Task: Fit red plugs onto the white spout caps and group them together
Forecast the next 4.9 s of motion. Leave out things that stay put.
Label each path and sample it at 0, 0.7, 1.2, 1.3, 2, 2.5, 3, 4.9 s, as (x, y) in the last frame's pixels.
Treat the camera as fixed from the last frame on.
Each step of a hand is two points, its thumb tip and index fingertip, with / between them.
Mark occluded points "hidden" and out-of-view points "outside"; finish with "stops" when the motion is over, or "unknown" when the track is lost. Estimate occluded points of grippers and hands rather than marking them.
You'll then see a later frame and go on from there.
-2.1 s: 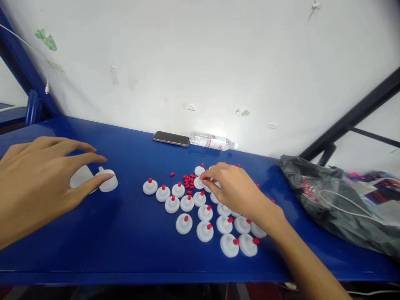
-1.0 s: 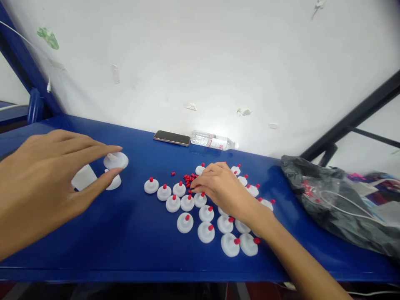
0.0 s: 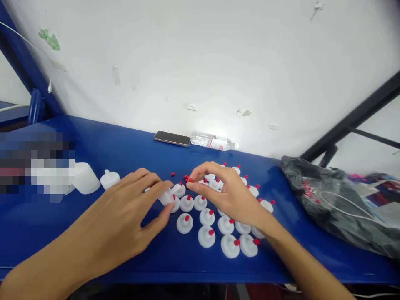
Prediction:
white spout cap: (166, 197) (177, 197) (176, 191) (175, 189) (177, 198) (196, 166) (192, 186) (198, 200)
small red plug: (187, 178) (188, 183) (191, 179) (191, 178) hidden hidden (195, 182) (202, 195)
left hand: (170, 201)/(174, 186) (178, 203)/(183, 188) (175, 194)/(179, 173) (174, 192)/(177, 170) (173, 199)/(183, 186) (181, 210)/(193, 187) (179, 211)/(187, 200) (105, 162)/(104, 168)
right hand: (186, 184)/(189, 185) (179, 194)/(188, 188) (180, 190)/(187, 185) (180, 188)/(187, 185) (191, 190)/(193, 208) (206, 166)/(200, 169) (196, 184)/(194, 187) (195, 186)/(195, 190)

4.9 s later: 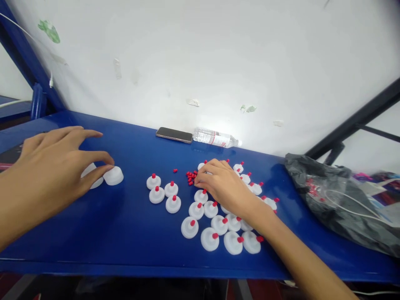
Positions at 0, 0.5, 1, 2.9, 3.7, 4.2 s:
white spout cap: (113, 175) (140, 211) (144, 221) (186, 174) (187, 196) (187, 196)
left hand: (107, 157)/(106, 163) (132, 210)/(144, 205) (138, 220)/(150, 206) (154, 173)/(157, 150) (116, 166)/(124, 166) unknown
right hand: (198, 182)/(197, 186) (199, 184)/(200, 186) (203, 173)/(203, 180) (194, 175)/(197, 179) (196, 175)/(192, 178) (197, 182)/(191, 186)

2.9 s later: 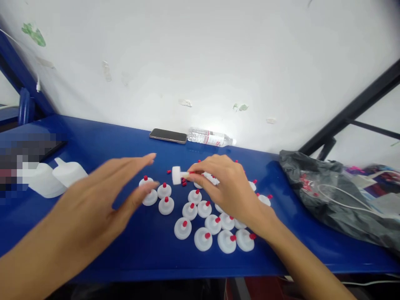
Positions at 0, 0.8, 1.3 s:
white spout cap: (177, 175) (180, 198) (180, 198)
left hand: (142, 175)/(147, 153) (105, 170)/(115, 170) unknown
right hand: (185, 176)/(188, 180) (189, 176)/(185, 179) (191, 183)/(185, 187)

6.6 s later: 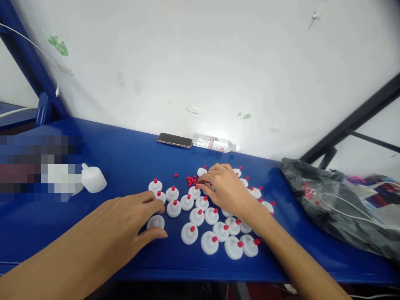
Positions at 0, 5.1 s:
white spout cap: (156, 223) (191, 166)
right hand: (198, 183)/(200, 186) (196, 167)/(194, 166)

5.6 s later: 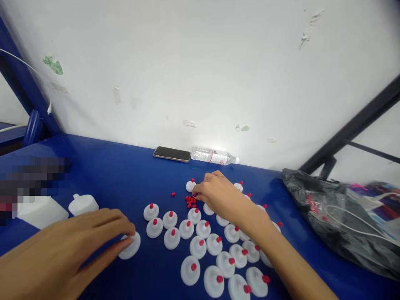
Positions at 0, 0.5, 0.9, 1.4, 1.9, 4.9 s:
white spout cap: hidden hidden (149, 196) (156, 207) hidden hidden
white spout cap: (84, 204) (84, 204) (84, 204) (84, 204) (84, 204) (124, 236)
right hand: (199, 193)/(199, 200) (200, 190)/(196, 196) (182, 200)/(178, 196) (175, 205)/(168, 192) (176, 199)/(174, 193) (198, 202)/(194, 203)

